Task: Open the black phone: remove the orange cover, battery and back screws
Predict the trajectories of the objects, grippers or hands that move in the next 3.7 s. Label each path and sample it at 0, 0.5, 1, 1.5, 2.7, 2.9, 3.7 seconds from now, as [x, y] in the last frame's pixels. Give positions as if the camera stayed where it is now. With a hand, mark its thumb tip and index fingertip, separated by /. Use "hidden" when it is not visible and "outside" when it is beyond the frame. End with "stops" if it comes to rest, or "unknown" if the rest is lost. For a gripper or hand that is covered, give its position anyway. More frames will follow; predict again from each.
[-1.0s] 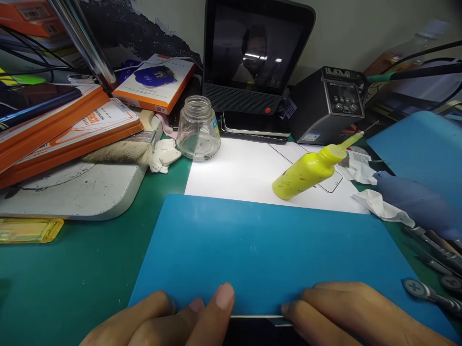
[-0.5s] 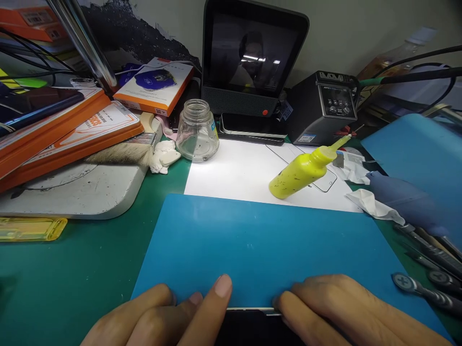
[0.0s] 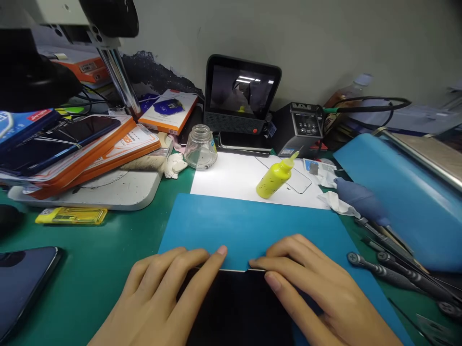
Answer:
black smartphone: [237, 308] [234, 330] stops
small metal razor blade: [256, 270] [279, 295] [277, 304] [274, 294] [278, 304] [279, 299] [283, 302]
right hand: [269, 270]/[254, 268] [317, 261]/[274, 248] [299, 315]/[282, 312] [292, 293]/[280, 306] [299, 311]/[281, 307] [288, 294]/[277, 302] [286, 289]/[288, 312]

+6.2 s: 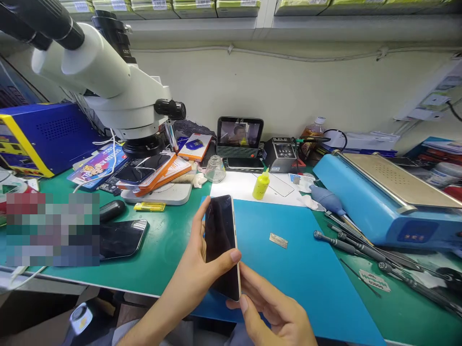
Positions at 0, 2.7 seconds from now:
black smartphone: [222, 245] [208, 256]
white phone back cover: [235, 248] [210, 256]
left hand: [240, 243]/[204, 198] [198, 290]/[224, 217]

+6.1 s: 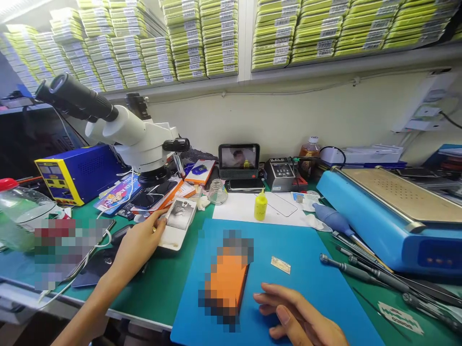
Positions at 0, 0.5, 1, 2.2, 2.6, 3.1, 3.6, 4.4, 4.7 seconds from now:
black smartphone: [227, 279] [227, 279] [230, 280] [236, 280] [236, 278] [236, 280] [237, 277] stops
white phone back cover: [177, 224] [181, 236] stops
orange phone battery: [227, 280] [227, 280] [230, 280] [236, 282] stops
left hand: [170, 221]/[164, 216] [170, 243]/[171, 227] [216, 311]/[220, 257] [228, 286]/[231, 248] [230, 331]/[232, 247] [232, 341]/[231, 246] [232, 322]/[227, 249] [230, 303]/[228, 251] [232, 308]/[230, 253]

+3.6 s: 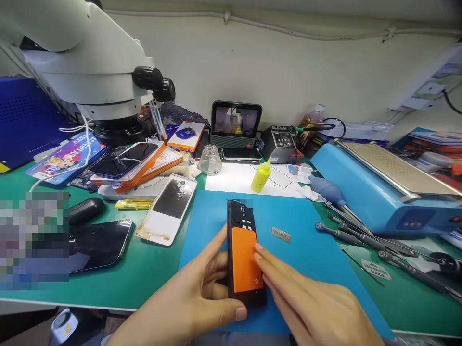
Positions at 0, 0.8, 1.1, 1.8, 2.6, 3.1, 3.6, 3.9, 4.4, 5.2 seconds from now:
black smartphone: [245, 253] [245, 250] [246, 250] [244, 247] [243, 248] [239, 248] [238, 248] [239, 246] [238, 245] [241, 242]
orange phone battery: [246, 259] [246, 260] [246, 259] [244, 256] [243, 261] [241, 258] [240, 253] [240, 252] [239, 251] [243, 246]
left hand: [253, 310]/[230, 223] [246, 286]/[230, 225] [249, 291]/[233, 227] [245, 296]/[234, 225] [245, 297]/[232, 228] [243, 295]/[228, 224] [243, 285]/[218, 219] [243, 289]/[221, 218] [246, 289]/[224, 217] [250, 279]/[223, 213]
right hand: [285, 279]/[256, 259] [266, 282]/[263, 250] [256, 279]/[256, 248] [262, 282]/[253, 257] [260, 236]/[244, 236] [260, 231]/[246, 233] [270, 275]/[258, 272] [268, 280]/[256, 291] [269, 279]/[253, 289] [260, 279]/[243, 266]

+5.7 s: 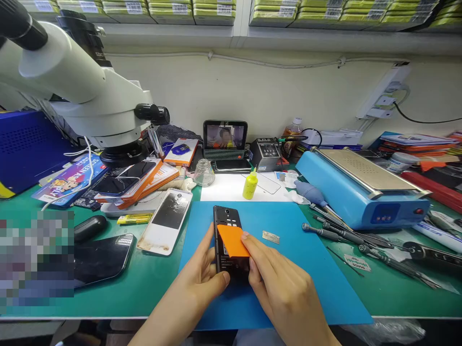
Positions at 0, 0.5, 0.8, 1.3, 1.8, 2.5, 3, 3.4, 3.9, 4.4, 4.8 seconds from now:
black smartphone: [230, 246] [236, 254] [236, 262] [237, 265] [237, 265] [237, 265] [235, 266] [234, 261] [232, 255] stops
orange phone battery: [234, 241] [249, 227] [277, 244] [266, 251] [221, 191] stops
gray precision screwdriver: [328, 235] [328, 235] [328, 235] [328, 235] [328, 235] [328, 235] [323, 235] [331, 242] [313, 244] [302, 220] [299, 228]
left hand: [234, 267]/[214, 222] [232, 267]/[213, 221] [222, 273]/[221, 237] [249, 249]/[250, 252] [218, 188]/[212, 185] [217, 215]/[217, 216] [245, 289]/[235, 250] unknown
right hand: [254, 256]/[242, 237] [279, 217]/[261, 218] [304, 225]/[285, 221] [293, 233]/[273, 228] [293, 233]/[273, 225] [292, 233]/[279, 224] [325, 230]/[316, 226] [323, 235]/[313, 233] [305, 237]/[306, 226] [295, 209]/[300, 210] [288, 218]/[295, 202]

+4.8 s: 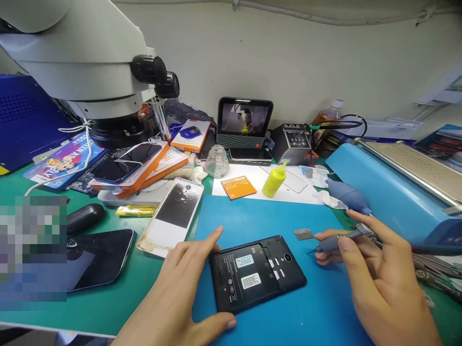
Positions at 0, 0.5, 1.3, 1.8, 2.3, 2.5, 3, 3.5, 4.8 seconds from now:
black smartphone: [256, 274] [259, 285] [257, 282] [258, 284] [258, 290] [260, 293] [263, 295] [263, 295] [258, 291]
gray precision screwdriver: [338, 241] [289, 237] [237, 235] [226, 242] [227, 244] [226, 247] [233, 240] [235, 238] [260, 233]
left hand: [215, 302]/[217, 229] [225, 313]/[216, 224] [226, 309]/[216, 221] [236, 314]/[218, 221] [212, 278]/[216, 224] [208, 273]/[220, 238] [206, 265]/[218, 236] [212, 245]/[228, 242] [217, 257]/[228, 257]
right hand: [339, 236]/[343, 212] [281, 239]/[296, 207] [235, 240]/[234, 206] [225, 245]/[218, 216] [236, 244]/[219, 216] [229, 249]/[214, 225] [239, 247]/[230, 210] [235, 244]/[236, 207] [258, 237]/[258, 204]

